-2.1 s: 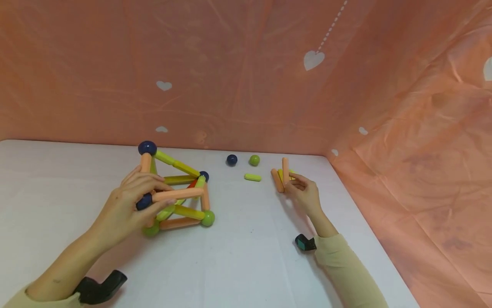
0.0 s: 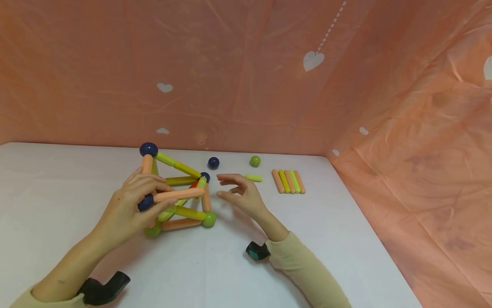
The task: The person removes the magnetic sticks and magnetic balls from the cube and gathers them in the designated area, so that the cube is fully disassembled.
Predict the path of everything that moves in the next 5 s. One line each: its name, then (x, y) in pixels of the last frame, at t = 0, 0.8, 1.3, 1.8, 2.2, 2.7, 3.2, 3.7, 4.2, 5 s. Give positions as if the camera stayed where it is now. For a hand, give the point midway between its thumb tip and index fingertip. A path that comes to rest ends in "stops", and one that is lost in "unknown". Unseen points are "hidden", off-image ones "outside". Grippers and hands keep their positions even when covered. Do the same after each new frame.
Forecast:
long lime magnetic stick: (201, 185) (203, 188) (223, 166) (261, 170) (285, 169) (305, 171) (305, 180) stops
right hand: (216, 185) (199, 185) (217, 174) (257, 174) (283, 173) (303, 175) (304, 182) (285, 172) (241, 177) (202, 180)

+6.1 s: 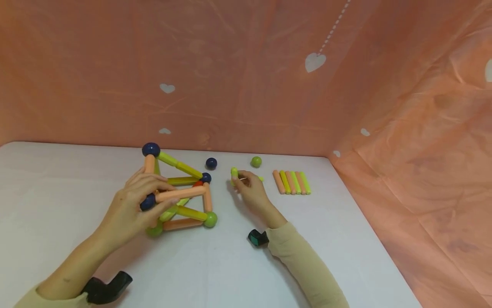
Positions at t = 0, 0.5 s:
short lime magnetic stick: (234, 175) (255, 183)
right hand: (230, 177) (252, 184)

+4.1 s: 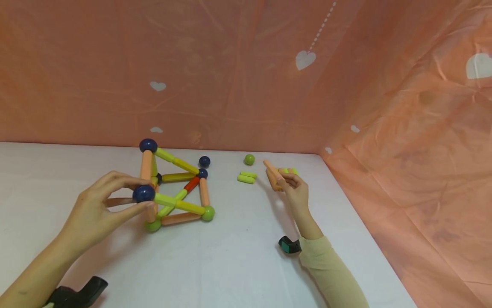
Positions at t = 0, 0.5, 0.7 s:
long peach magnetic stick: (274, 172) (289, 171) (294, 172)
right hand: (276, 176) (290, 175) (294, 174)

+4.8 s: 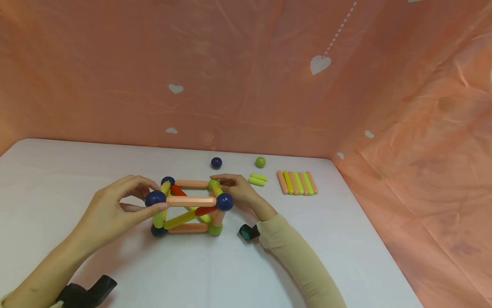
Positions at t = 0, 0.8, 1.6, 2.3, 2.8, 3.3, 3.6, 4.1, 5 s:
dark blue magnetic ball: (224, 202) (225, 202) (228, 201) (228, 201) (233, 202) (233, 202) (233, 201) (232, 200) (243, 191)
left hand: (160, 200) (188, 206) (189, 206) (191, 206) (186, 204) stops
right hand: (212, 184) (221, 202) (214, 204) (215, 205) (218, 204) (219, 202) (220, 200) (220, 200) (227, 190)

